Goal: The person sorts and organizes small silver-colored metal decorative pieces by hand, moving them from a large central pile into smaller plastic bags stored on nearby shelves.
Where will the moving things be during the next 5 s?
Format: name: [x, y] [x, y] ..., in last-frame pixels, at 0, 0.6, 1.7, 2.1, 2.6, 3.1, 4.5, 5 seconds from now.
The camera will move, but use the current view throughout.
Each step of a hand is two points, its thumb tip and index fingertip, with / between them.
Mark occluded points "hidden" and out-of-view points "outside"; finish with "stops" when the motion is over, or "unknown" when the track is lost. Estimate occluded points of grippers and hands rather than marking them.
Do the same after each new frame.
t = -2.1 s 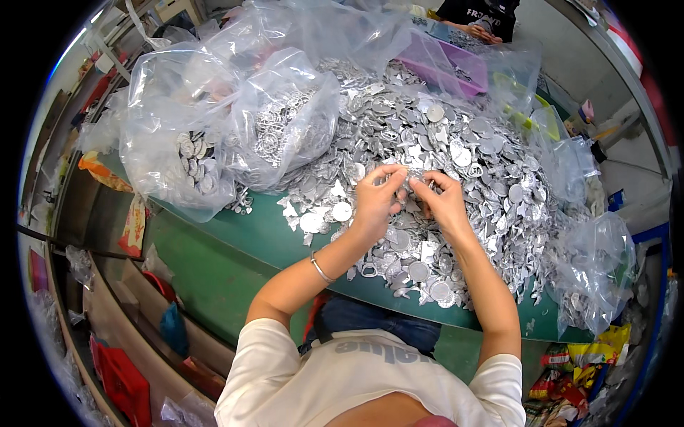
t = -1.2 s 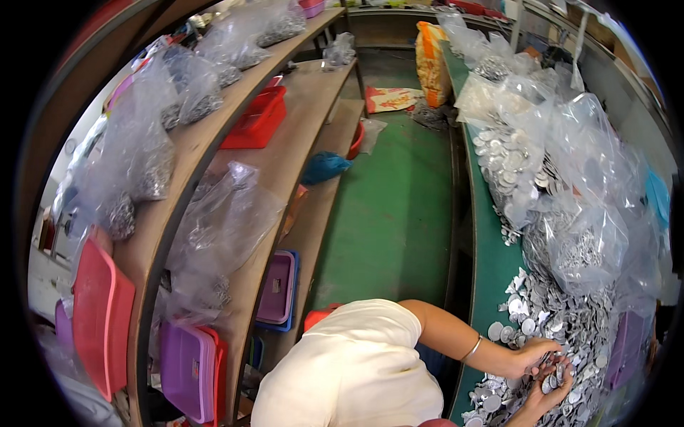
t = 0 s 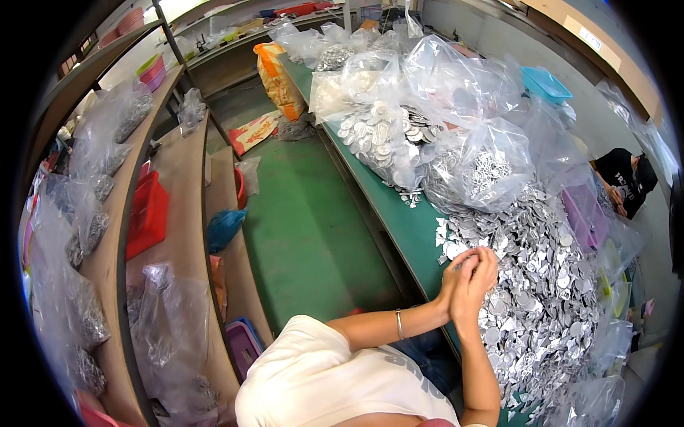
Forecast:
stack of silver metal discs: hidden [464, 253] [419, 119] hidden hidden hidden hidden hidden
small handful of silver metal discs: hidden hidden hidden hidden hidden [499, 278] [493, 280] [481, 253]
left hand: [477, 258]/[483, 251] [458, 247]/[468, 243] [406, 97]/[405, 99] [411, 101]/[410, 104] [445, 187]/[447, 170] [446, 260]/[454, 247] [463, 250]/[463, 243] [483, 253]/[485, 244]
right hand: [469, 263]/[480, 250] [456, 243]/[470, 231] [456, 261]/[473, 249] [481, 284]/[490, 272] [474, 271]/[483, 262] [506, 272]/[504, 266] [498, 261]/[490, 257] [494, 248]/[489, 239]

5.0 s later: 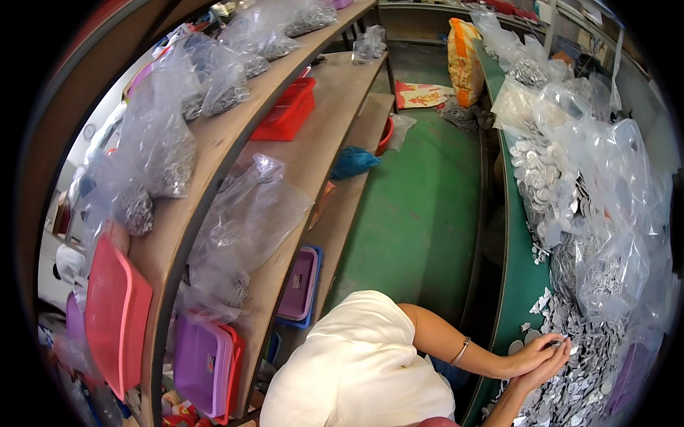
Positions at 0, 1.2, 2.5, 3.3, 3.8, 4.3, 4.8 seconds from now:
small handful of silver metal discs: [554, 344] [468, 329] hidden hidden hidden hidden hidden
tall clear bag of metal pieces: [271, 36] [271, 36] [271, 36] [271, 36] [275, 45] [273, 50] hidden
left hand: [555, 345]/[561, 339] [486, 311]/[490, 319] [453, 147]/[462, 147] [267, 79]/[236, 88] [254, 78]/[240, 92] [242, 70]/[239, 76] [237, 60]/[232, 64]
right hand: [566, 349]/[567, 338] [506, 352]/[515, 342] [508, 187]/[517, 181] [380, 71]/[381, 64] [275, 54]/[283, 42] [269, 51]/[265, 47] unknown

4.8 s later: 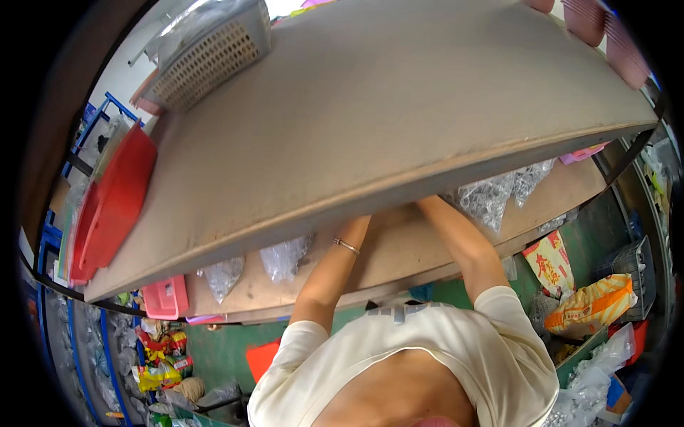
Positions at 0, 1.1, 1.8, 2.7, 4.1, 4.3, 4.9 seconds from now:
rounded clear bag of metal pieces: [284, 256] [284, 256] [284, 256] [284, 223] [309, 210] [292, 214] [256, 222]
left hand: [350, 171]/[346, 164] [353, 170]/[349, 166] [377, 176]/[375, 172] [272, 235]/[262, 234] [305, 182]/[296, 176] [320, 180]/[319, 174] [243, 216]/[239, 214]

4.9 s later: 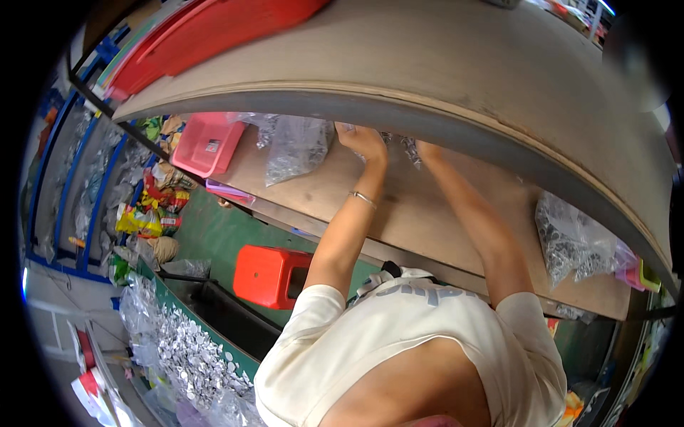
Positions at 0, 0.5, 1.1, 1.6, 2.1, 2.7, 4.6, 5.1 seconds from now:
rounded clear bag of metal pieces: [358, 130] hidden hidden hidden hidden hidden [340, 119] hidden
clear bag of metal rings: [564, 240] [564, 240] [564, 240] [559, 251] [581, 264] [581, 271] hidden hidden
left hand: [352, 116]/[347, 112] [345, 127]/[329, 118] [490, 206]/[485, 162] [538, 229]/[535, 213] [567, 240]/[560, 206] [568, 229]/[565, 207] [304, 152]/[271, 133] [272, 256]/[255, 256]
right hand: [415, 116]/[420, 106] [370, 118]/[374, 108] [542, 239]/[557, 237] [595, 249]/[599, 246] [615, 252]/[622, 245] [611, 266]/[620, 273] [353, 130]/[363, 121] [265, 240]/[260, 231]

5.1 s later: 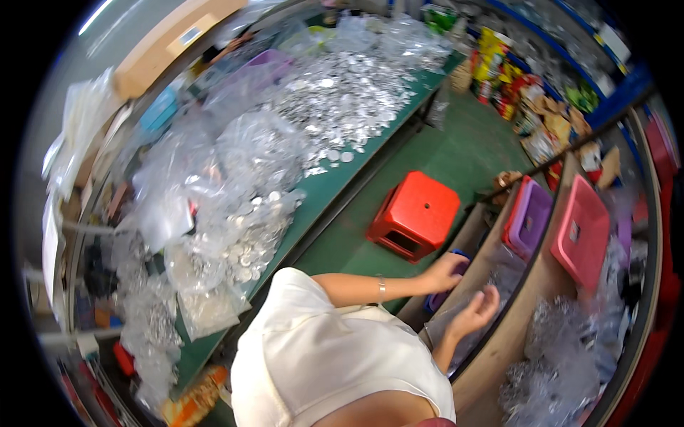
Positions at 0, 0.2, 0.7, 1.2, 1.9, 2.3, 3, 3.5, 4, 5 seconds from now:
clear plastic bag of round metal discs: [267, 213] [267, 213] [267, 213] [255, 214] [234, 215] [233, 215] [249, 215] stops
left hand: [457, 279]/[463, 258] [373, 233]/[364, 219] [280, 222]/[284, 239] [262, 216]/[258, 240] [193, 246]/[189, 242] [191, 236]/[187, 233] [261, 202]/[233, 230] [308, 209]/[294, 231] [347, 185]/[337, 183] [337, 166]/[328, 161]
right hand: [480, 294]/[489, 289] [413, 245]/[411, 238] [309, 198]/[311, 188] [275, 196]/[288, 197] [221, 169]/[230, 171] [226, 171]/[238, 172] [258, 165]/[268, 168] [349, 172]/[354, 176] [373, 137]/[371, 132] [347, 115]/[343, 108]

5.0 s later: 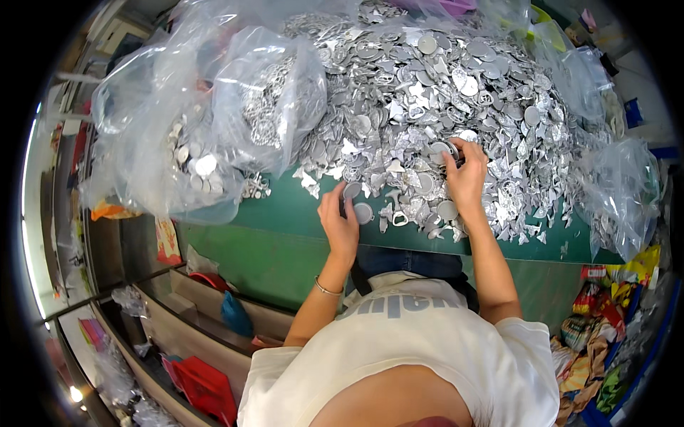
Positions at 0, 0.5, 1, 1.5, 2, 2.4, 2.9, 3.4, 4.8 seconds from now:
round silver metal disc: [352, 190] [372, 190] [374, 207] [374, 200] stops
left hand: [349, 200]/[345, 184] [363, 192]/[361, 181] [365, 206]/[363, 195] [437, 199]/[447, 180] [434, 182]/[444, 171] [443, 178]/[451, 159] [465, 182]/[477, 162] [424, 179]/[438, 166] [461, 141]/[467, 135]
right hand: [446, 155]/[453, 142] [488, 163]/[493, 152] [474, 185]/[474, 172] [479, 198]/[483, 194] [511, 186]/[519, 180] [538, 184]/[539, 184] [485, 187]/[486, 168] [492, 146]/[493, 133] [549, 179]/[554, 174]

